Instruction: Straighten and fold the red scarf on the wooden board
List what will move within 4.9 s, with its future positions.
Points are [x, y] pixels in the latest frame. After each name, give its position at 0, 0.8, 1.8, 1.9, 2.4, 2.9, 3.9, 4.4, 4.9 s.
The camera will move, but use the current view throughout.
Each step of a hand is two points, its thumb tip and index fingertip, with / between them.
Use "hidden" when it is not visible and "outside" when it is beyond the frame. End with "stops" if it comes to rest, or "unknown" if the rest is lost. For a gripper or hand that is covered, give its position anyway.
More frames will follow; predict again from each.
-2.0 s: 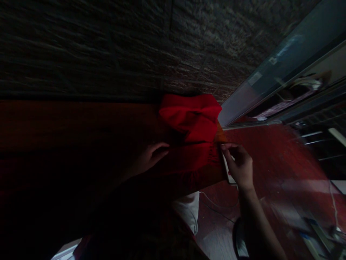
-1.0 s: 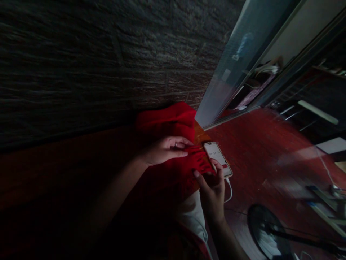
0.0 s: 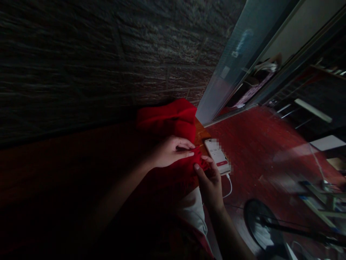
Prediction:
long red fringed scarf: [159, 178] [159, 179] [152, 187] [151, 189] [153, 188] [159, 184] stops
left hand: [195, 156]/[197, 150] [196, 156]/[193, 160] [177, 165]/[179, 158] [177, 167]/[178, 156] [170, 164]/[171, 161] [171, 164]/[172, 161] [171, 164]/[175, 164] [170, 162]/[171, 163] [169, 162]/[170, 163]
right hand: [197, 167]/[201, 157] [201, 160]/[203, 154] [205, 155]/[208, 153] [204, 154]/[206, 152] [205, 158]/[205, 150] [193, 158]/[189, 153] [189, 166]/[192, 163] [201, 158]/[198, 157] [199, 155]/[199, 155]

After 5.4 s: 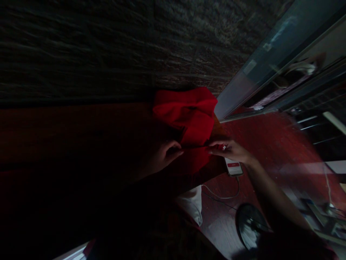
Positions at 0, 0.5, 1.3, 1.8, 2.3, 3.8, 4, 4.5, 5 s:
left hand: [182, 151]/[182, 151] [182, 149]/[182, 152] [180, 151]/[179, 151] [180, 151]/[180, 152] [180, 154]/[181, 150] [177, 157]/[182, 156] [178, 156]/[182, 156] [180, 152]/[178, 151] [179, 150]/[178, 150]
right hand: [210, 152]/[207, 148] [208, 149]/[205, 148] [205, 153]/[206, 147] [209, 152]/[209, 150] [210, 151]/[208, 148] [201, 157]/[203, 156] [209, 160]/[212, 159] [213, 150]/[212, 149] [214, 151]/[213, 149]

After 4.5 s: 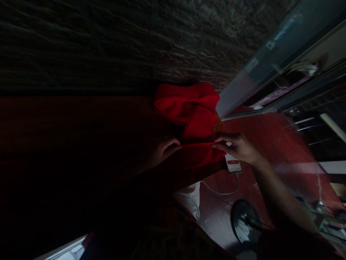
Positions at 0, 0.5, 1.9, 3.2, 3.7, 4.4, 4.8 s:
long red fringed scarf: [164, 163] [164, 162] [162, 165] [161, 164] [160, 164] [156, 166] [155, 167]
left hand: [181, 147]/[179, 147] [180, 145]/[179, 146] [180, 148]/[182, 147] [179, 145]/[179, 145] [180, 145]/[176, 148] [175, 151]/[174, 149] [176, 152]/[173, 150]
right hand: [214, 147]/[213, 146] [216, 148]/[214, 146] [214, 148]/[211, 144] [218, 154]/[215, 147] [217, 152]/[215, 148] stops

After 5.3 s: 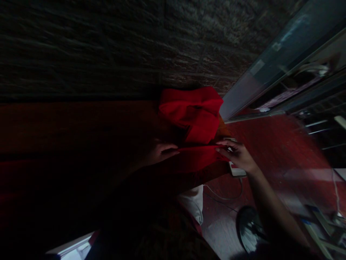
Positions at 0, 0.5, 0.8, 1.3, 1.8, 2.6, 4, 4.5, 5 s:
long red fringed scarf: [159, 167] [153, 164] [151, 165] [145, 167] [128, 172] [125, 171] [122, 171] [113, 176] [118, 169]
left hand: [179, 153]/[178, 149] [175, 150]/[176, 150] [174, 152]/[175, 150] [167, 154]/[166, 157] [152, 156]/[154, 155] [143, 158]/[142, 154] [128, 157]/[129, 157] [123, 161]/[123, 159] [116, 158]/[120, 158]
right hand: [217, 150]/[215, 145] [215, 150]/[212, 147] [215, 149]/[212, 145] [216, 149]/[213, 146] [218, 148]/[215, 145] [218, 148]/[215, 145] [152, 153]/[150, 154] stops

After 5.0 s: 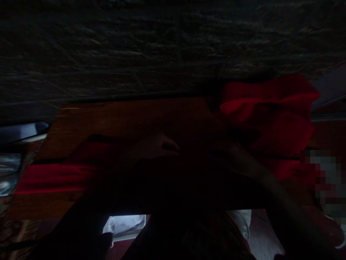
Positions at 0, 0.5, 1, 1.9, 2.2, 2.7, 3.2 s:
left hand: [178, 154]/[179, 153] [176, 156]/[182, 149] [174, 151]/[176, 153] [169, 151]/[170, 155] [169, 151]/[172, 152] stops
right hand: [211, 156]/[206, 154] [214, 154]/[205, 152] [195, 153]/[187, 151] [196, 151]/[196, 153] [196, 152]/[197, 152] [196, 153]/[192, 155] [199, 151]/[193, 152]

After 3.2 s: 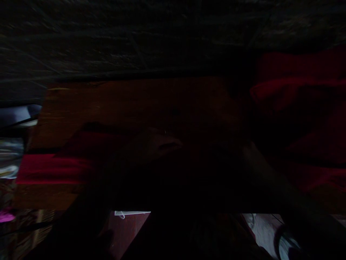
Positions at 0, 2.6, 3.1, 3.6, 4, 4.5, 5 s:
long red fringed scarf: [195, 159] hidden hidden [206, 161] [200, 164] [197, 164] [195, 165]

